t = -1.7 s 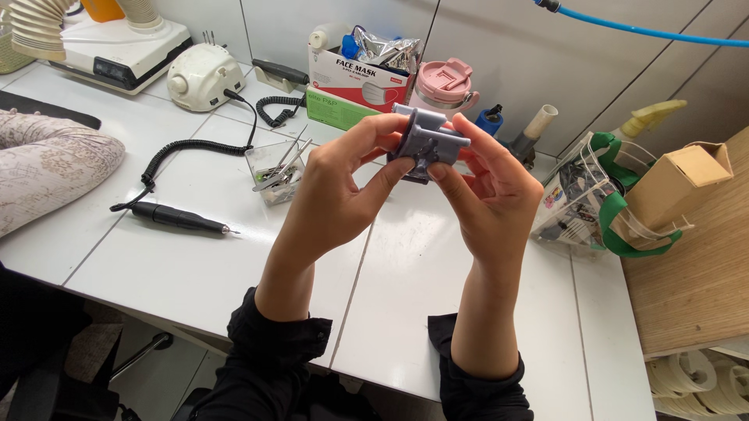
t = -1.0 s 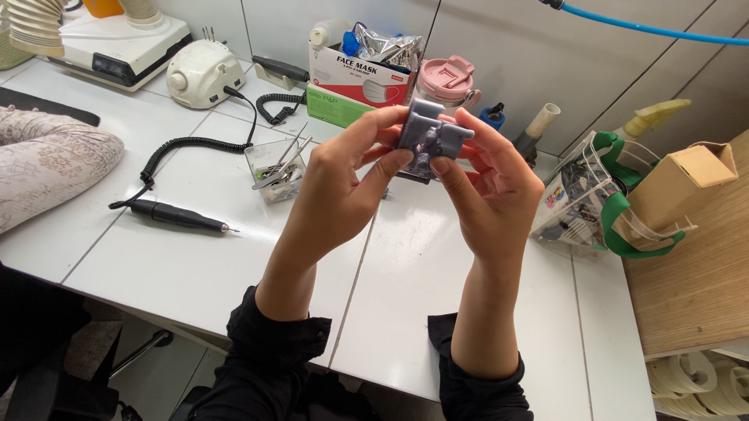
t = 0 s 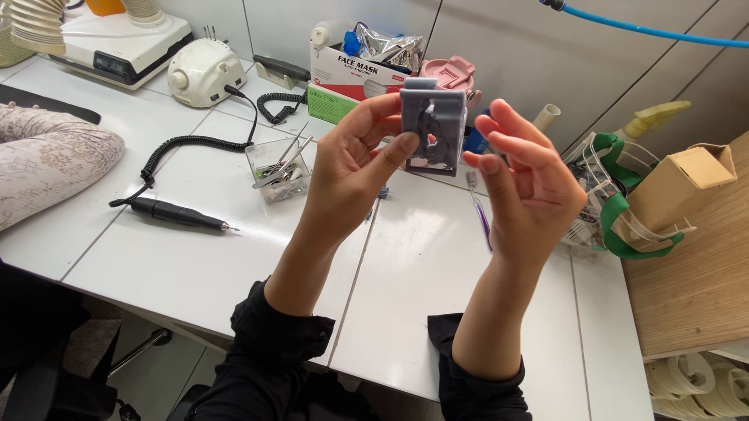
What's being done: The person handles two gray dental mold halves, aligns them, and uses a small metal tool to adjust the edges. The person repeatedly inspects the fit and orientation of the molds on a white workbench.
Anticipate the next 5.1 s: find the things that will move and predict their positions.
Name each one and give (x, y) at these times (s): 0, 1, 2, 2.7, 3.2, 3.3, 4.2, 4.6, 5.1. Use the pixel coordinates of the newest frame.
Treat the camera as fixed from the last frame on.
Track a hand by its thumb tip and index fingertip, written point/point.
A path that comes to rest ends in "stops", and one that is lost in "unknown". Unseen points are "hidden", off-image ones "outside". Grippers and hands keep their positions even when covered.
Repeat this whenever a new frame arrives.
gray dental mold (two halves together): (432, 126) (439, 121) (427, 128) (423, 141) (425, 161) (426, 162) (431, 158) (408, 149) (413, 125)
left hand: (413, 139)/(414, 97) (418, 158)/(425, 110) (421, 167)/(423, 141) (411, 155)/(418, 139) (410, 171)/(419, 158) (410, 174)/(419, 158) (414, 182)/(424, 152) (413, 168)/(408, 129) (414, 170)/(398, 114)
right hand: (481, 155)/(494, 131) (441, 173)/(469, 130) (438, 164)/(451, 127) (411, 197)/(466, 119) (407, 218)/(458, 113) (407, 219)/(458, 114) (406, 211)/(465, 114) (389, 193)/(431, 117) (407, 177)/(437, 138)

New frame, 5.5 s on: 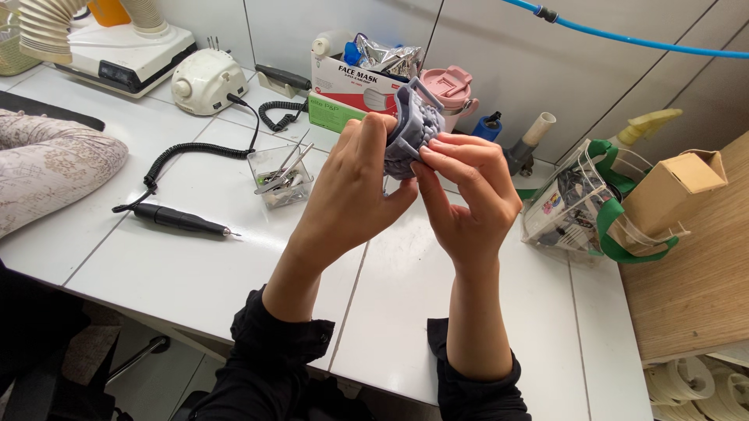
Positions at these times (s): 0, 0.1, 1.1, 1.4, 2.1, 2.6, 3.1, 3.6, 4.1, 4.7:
gray dental mold (two halves together): (412, 129) (409, 128) (406, 183) (404, 181) (420, 159) (424, 174) (486, 190) (481, 176) (464, 173) (421, 160)
left hand: (411, 179)/(393, 131) (410, 179)/(390, 133) (395, 207)/(405, 162) (395, 206)/(406, 161) (375, 183)/(374, 119) (391, 189)/(390, 140) (444, 211)/(446, 161) (448, 215)/(441, 159) (434, 197)/(427, 149) (409, 177)/(419, 124)
right hand: (413, 162)/(426, 155) (412, 160)/(424, 155) (394, 219)/(411, 168) (412, 215)/(427, 168) (427, 194)/(460, 153) (525, 198)/(506, 141) (564, 182)/(571, 147) (557, 172)/(586, 145) (568, 180)/(508, 148) (423, 174)/(451, 138)

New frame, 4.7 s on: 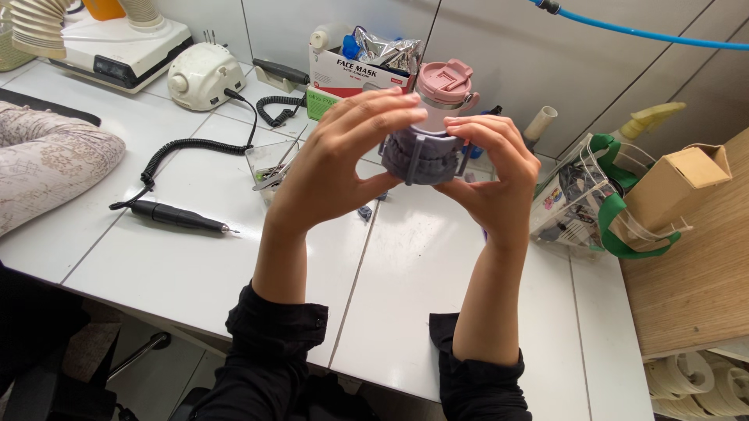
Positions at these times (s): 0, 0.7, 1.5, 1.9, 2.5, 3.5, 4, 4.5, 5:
gray dental mold (two halves together): (421, 156) (419, 160) (418, 154) (416, 155) (418, 167) (476, 114) (455, 158) (455, 172) (460, 177)
left hand: (409, 173)/(419, 119) (411, 166)/(420, 134) (413, 170)/(422, 126) (415, 176)/(428, 131) (412, 179)/(417, 144) (472, 186)/(455, 144) (470, 195)/(464, 190) (480, 211)/(466, 208) (489, 214)/(463, 214)
right hand: (423, 169)/(451, 132) (417, 167)/(443, 136) (418, 163)/(444, 112) (410, 163)/(440, 114) (417, 167)/(449, 132) (489, 162)/(514, 124) (504, 182)/(518, 150) (498, 185)/(511, 154) (504, 201)/(556, 175)

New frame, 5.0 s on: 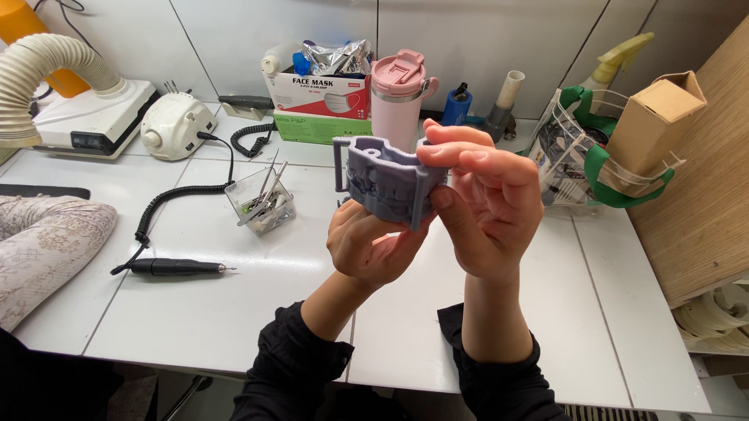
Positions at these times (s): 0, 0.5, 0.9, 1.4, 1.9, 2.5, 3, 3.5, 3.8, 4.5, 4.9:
gray dental mold (two halves together): (389, 179) (390, 181) (392, 182) (386, 169) (390, 161) (389, 167) (391, 176) (391, 175) (388, 173) (400, 153) (411, 153)
left hand: (435, 206)/(405, 213) (437, 206)/(420, 206) (436, 210)/(412, 225) (430, 204)/(371, 197) (429, 201)/(373, 192) (433, 207)/(376, 202) (432, 210)/(380, 202) (432, 211)/(383, 200) (432, 208)/(375, 200) (423, 203)/(364, 180) (411, 191)/(367, 156)
right hand: (436, 193)/(469, 158) (444, 199)/(472, 185) (450, 197)/(477, 188) (433, 198)/(455, 160) (427, 190)/(434, 152) (432, 195)/(436, 155) (435, 199)/(441, 158) (434, 201)/(439, 160) (433, 200)/(435, 160) (449, 175)/(438, 152) (456, 181)/(451, 152)

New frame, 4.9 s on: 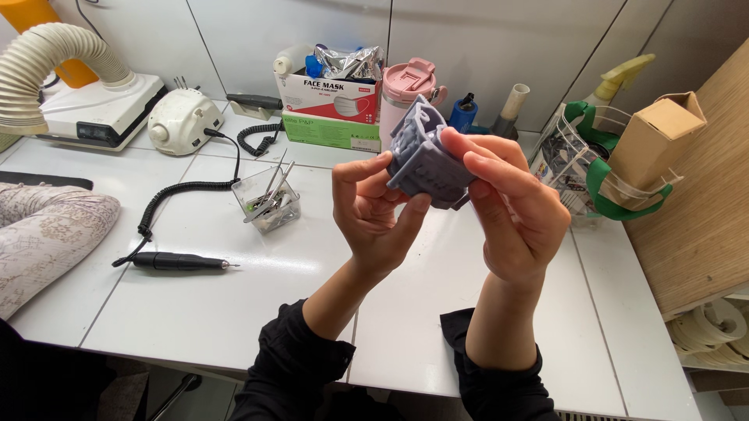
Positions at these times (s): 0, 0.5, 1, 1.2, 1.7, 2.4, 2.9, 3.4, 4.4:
gray dental mold (two halves together): (429, 157) (431, 154) (418, 142) (389, 141) (395, 161) (398, 160) (407, 155) (429, 132) (431, 145)
left hand: (425, 194)/(384, 158) (414, 180)/(385, 146) (422, 186)/(377, 156) (418, 184)/(366, 175) (420, 186)/(388, 195) (420, 189)/(399, 194) (427, 184)/(415, 178) (431, 169)/(442, 165) (428, 185)/(436, 162)
right hand: (474, 184)/(472, 156) (475, 181)/(481, 153) (468, 169)/(454, 154) (464, 175)/(451, 146) (443, 193)/(456, 155) (444, 186)/(457, 154) (443, 181)/(461, 149) (460, 144)/(479, 128) (465, 148)/(480, 145)

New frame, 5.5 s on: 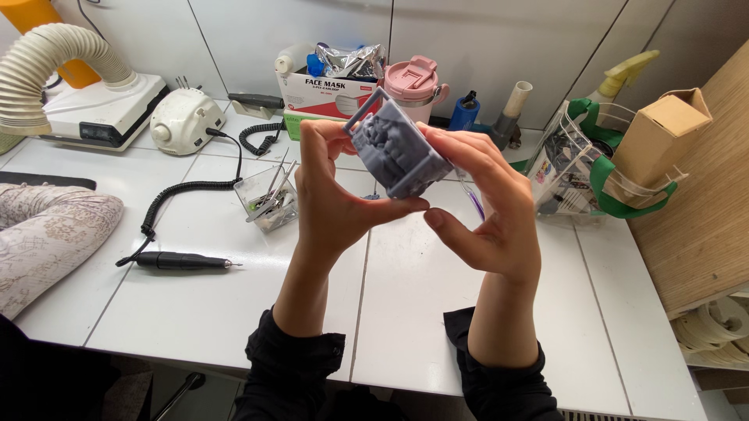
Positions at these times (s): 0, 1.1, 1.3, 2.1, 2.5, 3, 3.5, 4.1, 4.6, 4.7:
gray dental mold (two halves together): (396, 144) (391, 155) (391, 159) (394, 169) (439, 193) (406, 223) (372, 216) (373, 229) (377, 253) (378, 251)
left hand: (425, 195)/(355, 132) (389, 177)/(375, 130) (399, 182)/(383, 135) (413, 194)/(395, 144) (456, 218)/(439, 161) (368, 241)/(400, 190) (317, 221)/(362, 189) (341, 285)/(364, 227) (341, 321)/(363, 263) (342, 318)/(368, 254)
right hand: (423, 209)/(433, 137) (402, 180)/(404, 132) (403, 182)/(411, 131) (421, 201)/(428, 143) (510, 183)/(457, 159) (462, 235)/(418, 194) (450, 237)/(397, 186) (436, 235)/(403, 225) (462, 287)/(406, 244) (461, 297)/(405, 244)

